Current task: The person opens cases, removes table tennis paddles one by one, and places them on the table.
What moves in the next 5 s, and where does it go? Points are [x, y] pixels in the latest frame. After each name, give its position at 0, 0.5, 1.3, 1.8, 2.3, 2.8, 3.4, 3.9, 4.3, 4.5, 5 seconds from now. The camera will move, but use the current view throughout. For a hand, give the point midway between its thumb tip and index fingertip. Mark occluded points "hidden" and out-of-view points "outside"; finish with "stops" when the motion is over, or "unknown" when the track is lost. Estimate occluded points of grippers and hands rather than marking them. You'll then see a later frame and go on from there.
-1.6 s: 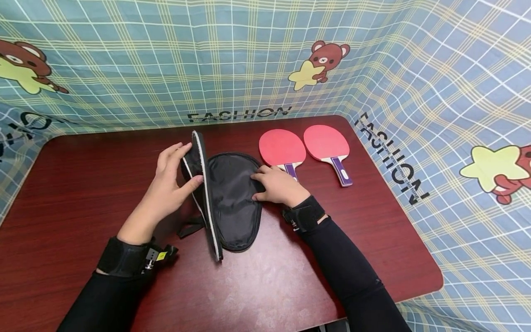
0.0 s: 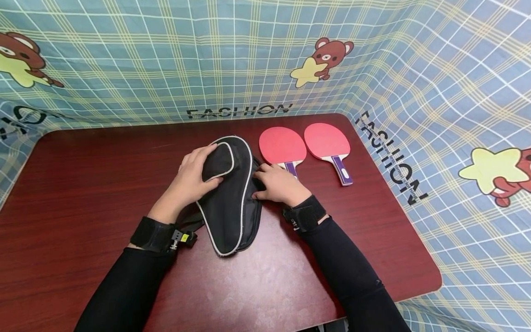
left hand: [218, 162] [223, 169] [223, 183] [227, 190] [227, 191] [227, 192] [221, 201] [221, 212] [219, 213] [219, 212] [213, 201]
right hand: [251, 187] [254, 187] [255, 186] [255, 182] [258, 177] [256, 177] [252, 196] [244, 204] [240, 209] [240, 210] [234, 199]

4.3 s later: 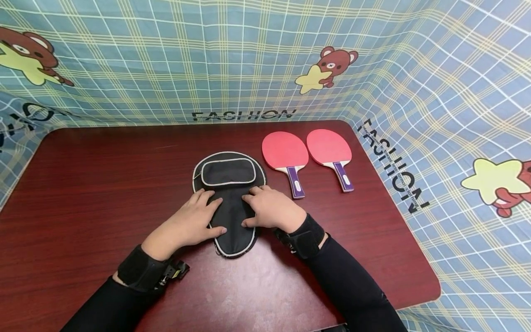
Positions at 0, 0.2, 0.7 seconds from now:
black paddle case with white trim: [231, 200] [230, 199] [225, 190]
left hand: [222, 215] [222, 214] [216, 203]
right hand: [243, 211] [243, 212] [237, 201]

